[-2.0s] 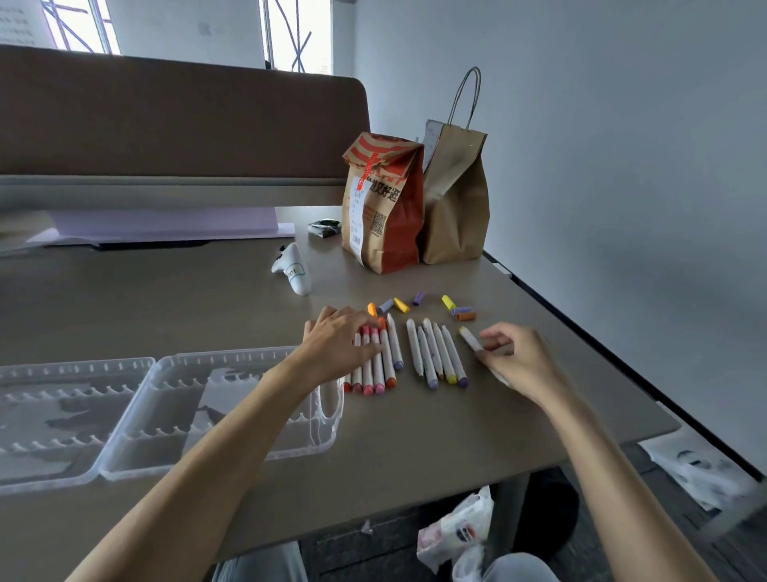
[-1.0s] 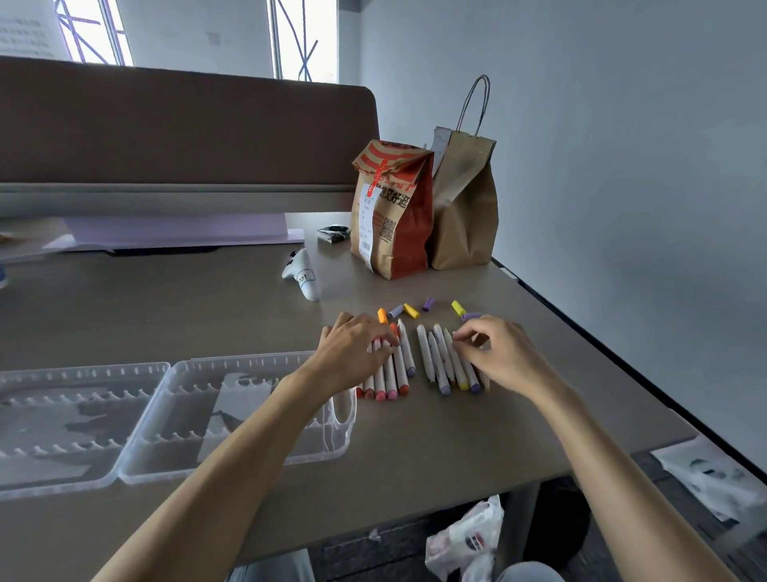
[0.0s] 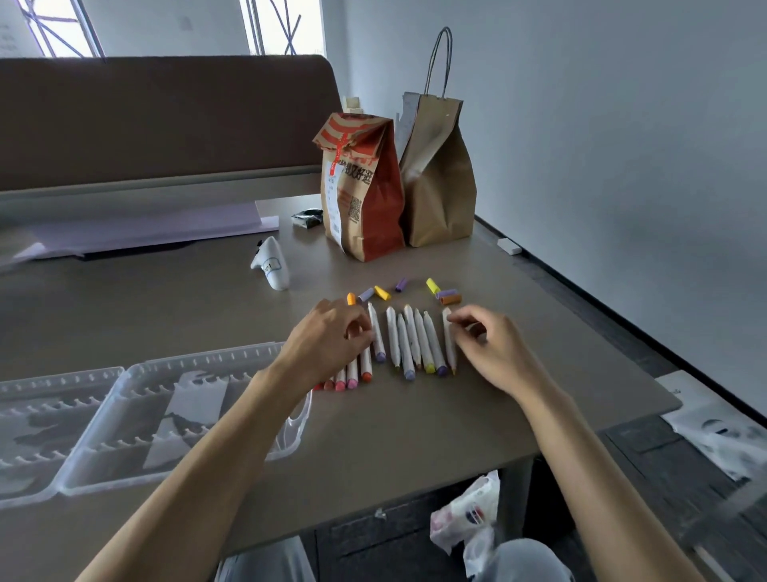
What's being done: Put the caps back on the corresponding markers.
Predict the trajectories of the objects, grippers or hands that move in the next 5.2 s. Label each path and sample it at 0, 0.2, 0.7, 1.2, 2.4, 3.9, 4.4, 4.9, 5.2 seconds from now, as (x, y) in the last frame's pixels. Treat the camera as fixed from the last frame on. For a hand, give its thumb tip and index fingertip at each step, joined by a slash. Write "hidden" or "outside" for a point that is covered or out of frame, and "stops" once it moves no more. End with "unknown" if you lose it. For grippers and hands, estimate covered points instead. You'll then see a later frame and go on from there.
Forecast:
white marker with orange end: (413, 336) (413, 336) (413, 336) (413, 336) (457, 251) (482, 262) (462, 264) (448, 285) (446, 288)
orange marker cap: (351, 299) (351, 299) (351, 299) (351, 299) (351, 299) (382, 279) (373, 279) (380, 287) (380, 287)
left hand: (371, 331)/(368, 332) (383, 329)/(372, 331) (376, 323)/(370, 326) (374, 322)/(368, 322) (363, 322)/(367, 324) (374, 290)/(381, 287) (360, 287)/(370, 286) (367, 293)/(375, 290) (367, 293)/(375, 292)
right hand: (452, 326)/(445, 319) (465, 332)/(443, 326) (492, 335)/(452, 326) (434, 329)/(411, 326) (451, 259)/(450, 257) (476, 261)/(474, 263) (467, 271)/(469, 268) (447, 286)/(449, 286) (445, 288)/(445, 288)

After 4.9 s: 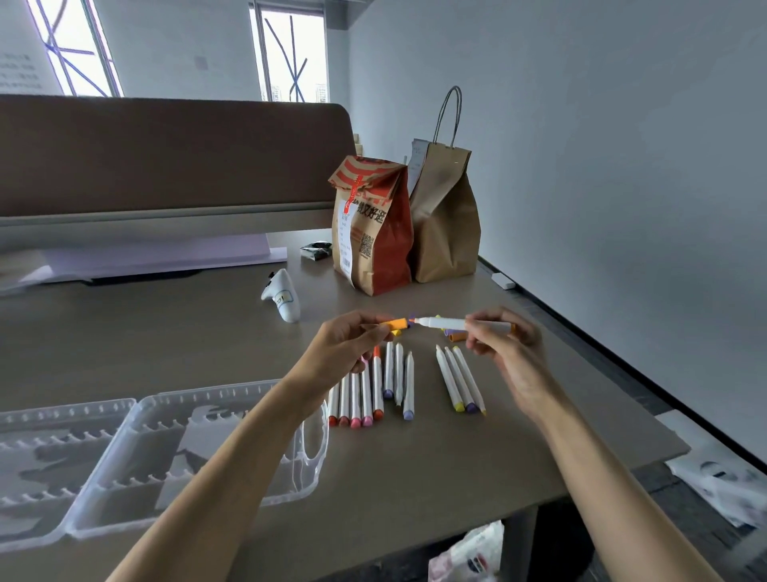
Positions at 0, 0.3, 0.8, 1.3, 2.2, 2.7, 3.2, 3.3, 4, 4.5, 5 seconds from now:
white marker with orange end: (464, 325) (462, 328) (462, 327) (460, 329) (446, 337) (418, 365) (398, 380) (399, 379) (392, 381) (396, 386) (396, 386)
white marker with brown tip: (399, 373) (399, 373) (399, 373) (399, 373) (399, 373) (399, 373) (399, 373) (399, 373) (399, 373) (409, 373) (437, 324)
white marker with lavender end: (409, 385) (409, 385) (409, 385) (409, 385) (409, 385) (409, 385) (409, 385) (409, 385) (409, 385) (422, 393) (431, 387)
orange marker cap: (397, 324) (396, 324) (397, 328) (397, 328) (384, 324) (384, 328) (380, 348) (379, 348) (392, 349) stops
left hand: (384, 330)/(391, 327) (384, 330)/(391, 329) (385, 333)/(393, 334) (390, 338)/(401, 329) (390, 328)/(395, 328) (389, 334)/(392, 323) (357, 357)/(386, 358) (346, 361)/(386, 362) (353, 355)/(376, 361) (370, 366)/(389, 369) (368, 364)/(390, 367)
right hand: (463, 326)/(465, 326) (463, 329)/(462, 328) (463, 326)/(462, 327) (460, 331)/(460, 332) (448, 340)/(447, 340) (410, 365)/(424, 367) (375, 359)/(390, 358) (370, 359)/(389, 359) (401, 353)/(406, 361) (407, 361)/(424, 365) (439, 309)/(441, 332)

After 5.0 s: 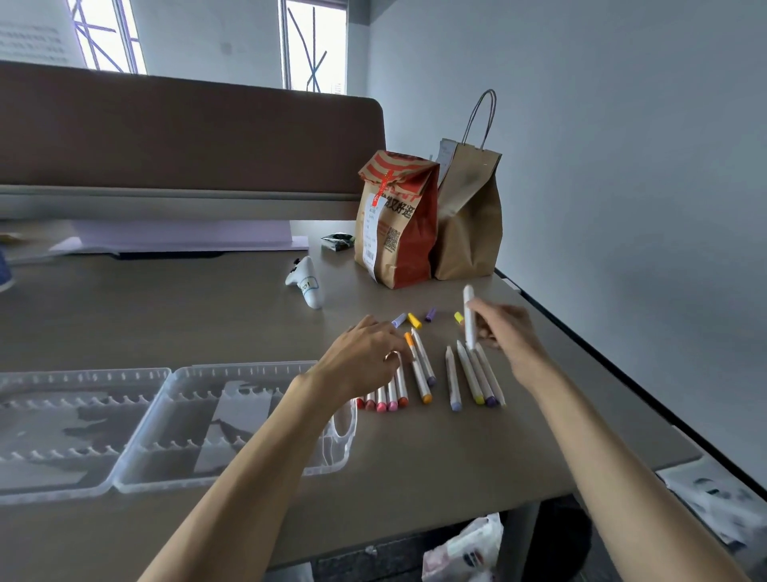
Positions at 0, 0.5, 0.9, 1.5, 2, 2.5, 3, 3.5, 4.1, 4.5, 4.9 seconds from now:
white marker with brown tip: (469, 318) (552, 329) (574, 332) (574, 328) (505, 338) (509, 348) (501, 359) (441, 332) (409, 373) stops
brown marker cap: (482, 334) (482, 334) (485, 329) (490, 320) (431, 304) (441, 321) (451, 341) (416, 296) (409, 327) (405, 344) (405, 344)
left hand: (393, 353)/(414, 358) (446, 328)/(453, 327) (488, 328)/(484, 327) (489, 325)/(476, 329) (422, 304)/(430, 307) (433, 318)/(440, 318) (440, 340)/(450, 341) (419, 302)/(422, 294) (408, 328)/(396, 319) (417, 348)/(422, 341) (418, 351)/(421, 352)
right hand: (466, 305)/(466, 327) (542, 324)/(545, 325) (563, 324)/(563, 331) (567, 325)/(561, 333) (500, 340)/(502, 344) (509, 350)/(513, 348) (491, 358)/(497, 351) (448, 343)/(448, 342) (481, 340)/(479, 337) (489, 349)/(490, 344) (480, 358)/(487, 353)

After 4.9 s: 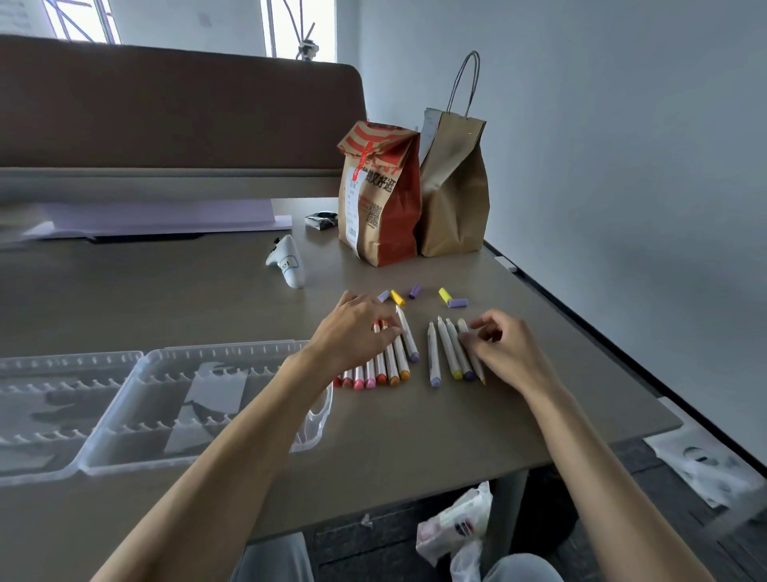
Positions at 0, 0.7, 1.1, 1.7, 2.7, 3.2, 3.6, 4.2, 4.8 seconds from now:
white marker with golden-yellow end: (473, 352) (490, 310) (495, 299) (512, 287) (476, 296) (474, 298) (459, 305) (405, 340) (406, 343)
golden-yellow marker cap: (398, 298) (398, 298) (398, 298) (408, 274) (420, 284) (421, 284) (414, 289) (383, 291) (388, 304)
left hand: (397, 328)/(401, 329) (380, 308)/(387, 309) (390, 295)/(411, 297) (410, 278)/(410, 276) (410, 285)/(415, 290) (410, 284)/(418, 289) (405, 285)/(412, 291) (386, 288)/(381, 290) (406, 314)/(380, 291)
right hand: (461, 333)/(469, 328) (490, 296)/(479, 304) (496, 292)/(490, 284) (514, 283)/(519, 287) (482, 301)/(480, 297) (475, 304)/(472, 298) (462, 311)/(456, 298) (465, 314)/(458, 314) (461, 318)/(456, 315)

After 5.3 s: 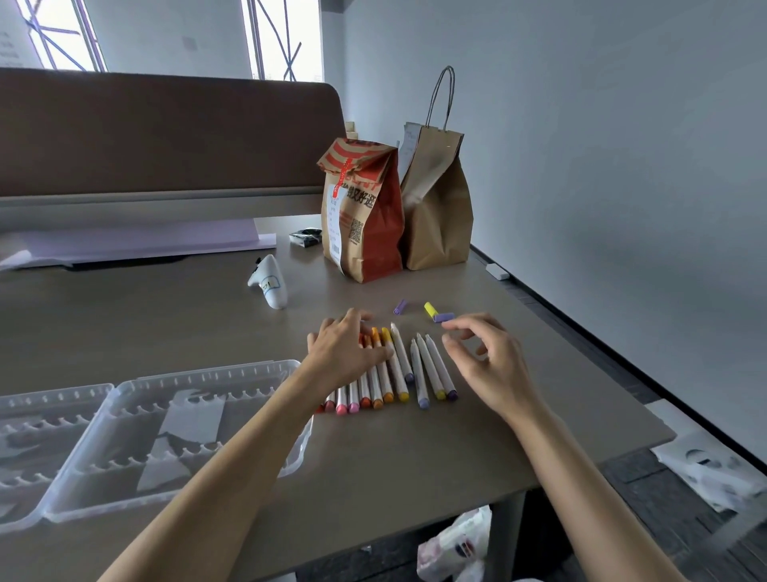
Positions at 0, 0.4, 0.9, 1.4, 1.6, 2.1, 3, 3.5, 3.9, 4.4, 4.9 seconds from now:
white marker with lemon-yellow end: (430, 366) (429, 366) (443, 356) (488, 324) (479, 331) (472, 318) (459, 341) (450, 349) (442, 349) (410, 361) (401, 365)
white marker with purple end: (441, 367) (441, 367) (455, 363) (464, 360) (439, 382) stops
lemon-yellow marker cap: (430, 310) (430, 310) (430, 310) (430, 310) (429, 308) (404, 293) (392, 317) (398, 327) (399, 326) (405, 322) (391, 334)
left hand: (392, 340)/(370, 311) (385, 337)/(382, 321) (383, 341)/(402, 342) (419, 300)/(435, 298) (430, 308)/(440, 307) (399, 306)/(406, 298) (393, 326)/(404, 318) (403, 333)/(413, 330) (397, 333)/(412, 327) (355, 309)/(364, 299) (346, 309)/(355, 314)
right hand: (446, 339)/(441, 329) (427, 354)/(429, 352) (430, 340)/(438, 342) (486, 312)/(481, 326) (473, 317)/(474, 326) (470, 317)/(467, 321) (450, 345)/(452, 334) (441, 348)/(440, 349) (438, 349)/(438, 354) (397, 345)/(421, 366) (395, 334)/(426, 358)

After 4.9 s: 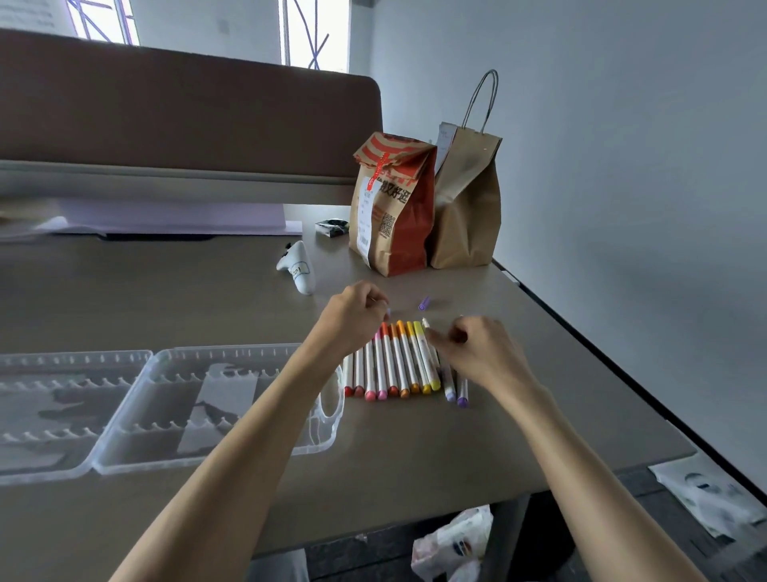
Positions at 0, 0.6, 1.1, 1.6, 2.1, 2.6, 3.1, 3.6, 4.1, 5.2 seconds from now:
white marker with purple end: (463, 388) (466, 373) (488, 339) (508, 325) (506, 321) (503, 321) (491, 326) (477, 340) (455, 352) hidden
purple marker cap: (424, 304) (424, 304) (424, 304) (428, 301) (454, 292) (441, 302) (434, 301) (438, 322) (438, 307) hidden
left hand: (378, 299)/(388, 304) (413, 334)/(428, 339) (408, 321)/(420, 323) (432, 299)/(416, 300) (450, 301)/(458, 296) (437, 308)/(442, 304) (430, 307)/(443, 300) (433, 325)/(447, 324) (427, 312)/(428, 287) (410, 342)/(443, 351)
right hand: (425, 328)/(454, 354) (456, 348)/(480, 354) (480, 320)/(478, 329) (505, 313)/(500, 322) (504, 309)/(490, 306) (497, 312)/(491, 307) (489, 322)/(482, 318) (469, 334)/(463, 331) (442, 333)/(445, 325) (450, 354)/(455, 355)

